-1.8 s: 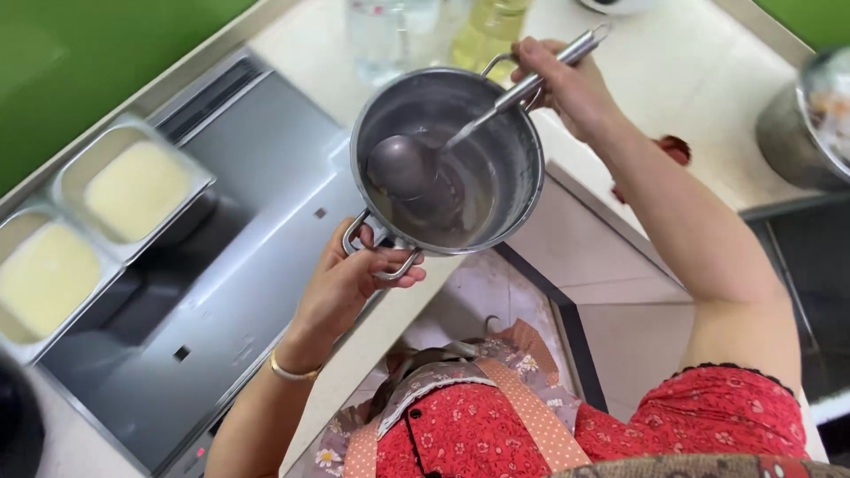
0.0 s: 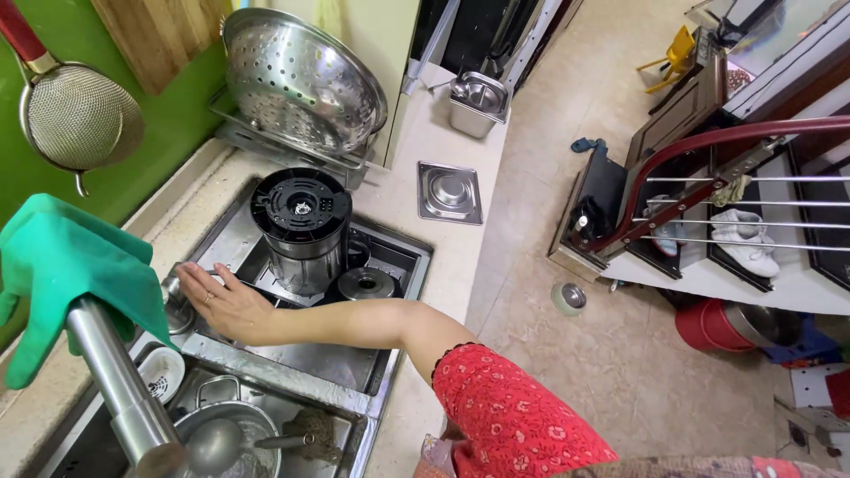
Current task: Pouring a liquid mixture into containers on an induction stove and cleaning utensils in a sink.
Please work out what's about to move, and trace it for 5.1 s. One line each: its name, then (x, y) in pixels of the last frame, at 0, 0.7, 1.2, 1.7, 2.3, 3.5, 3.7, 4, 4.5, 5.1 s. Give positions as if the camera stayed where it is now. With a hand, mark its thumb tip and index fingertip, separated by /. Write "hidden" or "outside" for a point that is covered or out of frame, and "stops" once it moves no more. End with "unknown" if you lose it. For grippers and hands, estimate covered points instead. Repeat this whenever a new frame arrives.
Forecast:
steel faucet lever: (178, 285) (196, 268) hidden hidden hidden hidden hidden hidden hidden hidden
right hand: (213, 311)/(189, 279) outside/(293, 468) outside outside outside outside outside outside outside outside

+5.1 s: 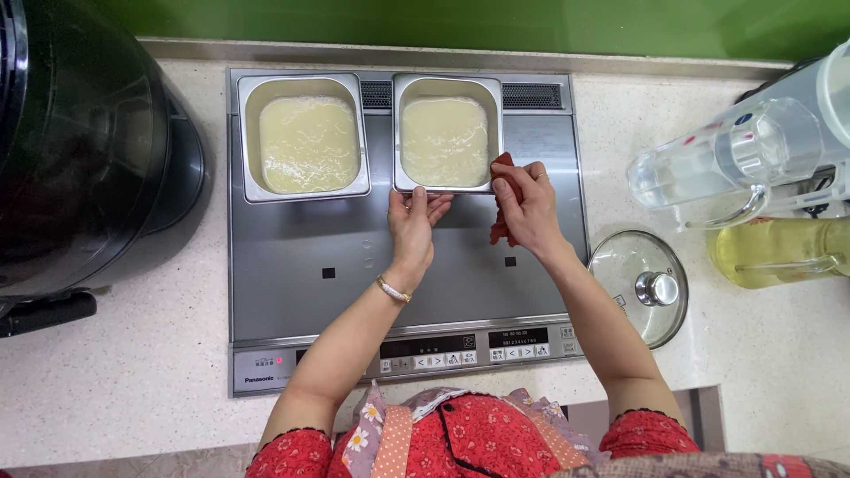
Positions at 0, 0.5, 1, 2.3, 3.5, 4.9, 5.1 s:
dark red cloth: (505, 199) (483, 259) (426, 252) (436, 254) (642, 338) outside outside
left hand: (418, 187)/(420, 186) (423, 209)/(429, 208) (370, 246)/(367, 230) (262, 294)/(247, 283) (629, 329)/(635, 312) outside outside
right hand: (498, 182)/(496, 167) (495, 224)/(470, 221) (418, 226)/(402, 206) (385, 270)/(400, 225) (660, 370)/(669, 349) outside outside

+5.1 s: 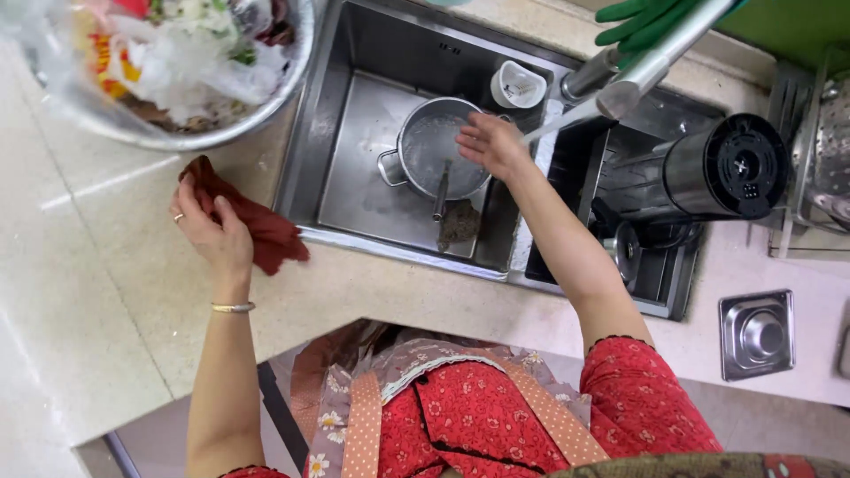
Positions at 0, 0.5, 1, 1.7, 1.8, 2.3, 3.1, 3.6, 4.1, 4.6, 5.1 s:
dark red cloth: (247, 220) (450, 181) (489, 178) (476, 145) (464, 148) (469, 147) (476, 146) (473, 159) (489, 137) (490, 159) (482, 153)
left hand: (224, 205)/(201, 181) (455, 137)/(454, 132) (468, 140)/(467, 135) (470, 118)/(479, 120) (453, 117)/(461, 128) (468, 136)/(492, 149) (453, 128)/(464, 137) (468, 149)/(475, 144) (478, 119)/(476, 135) (491, 135)/(499, 163) (487, 172)/(483, 179)
right hand: (470, 119)/(462, 119) (470, 133)/(447, 141) (477, 119)/(484, 113) (496, 129)/(492, 135) (504, 122)/(502, 123) (508, 121)/(516, 115) (488, 124)/(487, 127) (489, 146)/(492, 140) (494, 150)/(498, 130) (511, 124)/(480, 130) (472, 117)/(456, 104)

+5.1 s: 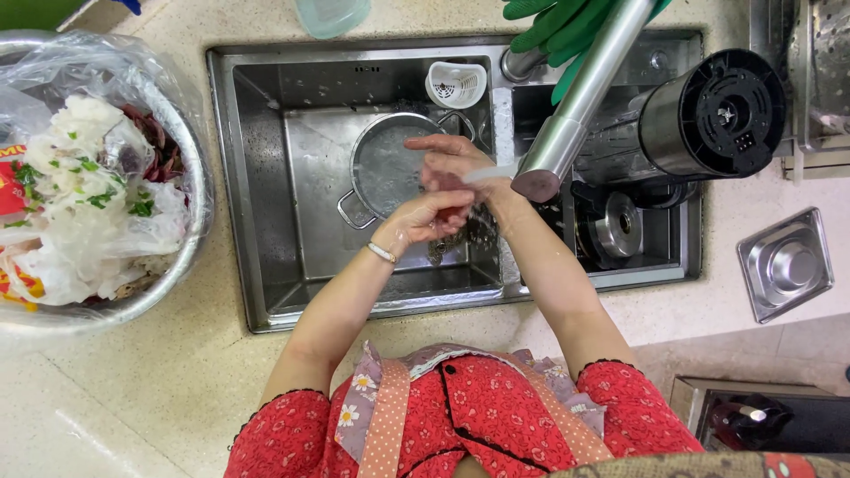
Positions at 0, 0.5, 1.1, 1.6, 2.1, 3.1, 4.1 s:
steel ladle: (441, 228) (441, 228) (441, 228) (441, 228) (424, 188) (385, 179) (398, 186)
dark red cloth: (452, 186) hidden hidden (319, 243) (148, 356) stops
left hand: (464, 195)/(462, 203) (425, 209)/(416, 207) (431, 260)/(415, 263) (342, 253)/(323, 242) (272, 312)/(238, 291) (409, 194)/(404, 179) (403, 174)/(407, 177)
right hand: (427, 159)/(407, 145) (386, 173)/(392, 150) (377, 216)/(354, 228) (427, 142)/(426, 148) (414, 151)/(409, 163) (437, 182)/(431, 160) (428, 168)/(422, 162)

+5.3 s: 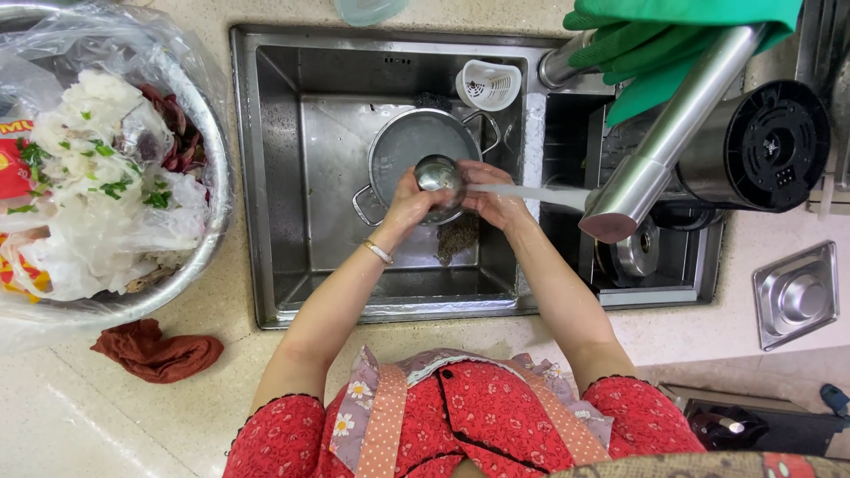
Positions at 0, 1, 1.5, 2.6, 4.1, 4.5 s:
steel ladle: (436, 187) (426, 197) hidden (448, 180) (461, 191) (456, 205)
brownish mesh scrubber: (457, 238) (457, 238) (457, 238) (459, 215) (468, 262) (529, 236)
left hand: (451, 192)/(439, 170) (428, 174)/(429, 169) (417, 170)/(415, 142) (438, 171)/(447, 182) (448, 146)/(458, 166) (447, 158)/(459, 175)
right hand: (470, 173)/(459, 165) (468, 157)/(463, 175) (265, 209)/(234, 149) (451, 204)/(462, 192) (487, 233)/(483, 232) (557, 186)/(545, 184)

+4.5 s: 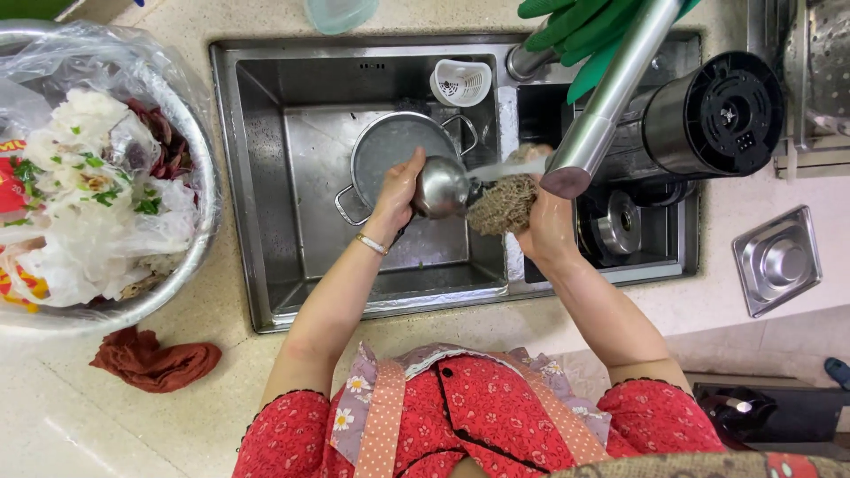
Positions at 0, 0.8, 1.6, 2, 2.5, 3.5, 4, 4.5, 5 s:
steel ladle: (436, 191) (443, 158) (440, 124) (443, 149) (402, 201) (405, 216) (450, 139) (429, 148) (446, 144)
brownish mesh scrubber: (502, 204) (460, 157) (464, 209) (469, 153) (453, 148) (427, 168) (468, 217) (449, 246) (449, 246)
left hand: (422, 146)/(436, 162) (404, 121)/(420, 125) (455, 138)/(445, 123) (436, 187)/(430, 146) (412, 196)/(412, 172) (424, 200)/(427, 189) (459, 116)/(460, 119) (407, 151)/(374, 124) (459, 176)/(459, 168)
right hand: (523, 154)/(512, 155) (452, 166)/(453, 153) (464, 205)/(467, 191) (457, 150)/(465, 152) (438, 169)/(444, 141) (439, 175)/(421, 152) (467, 229)/(467, 196) (439, 144)/(421, 151) (458, 155)/(452, 161)

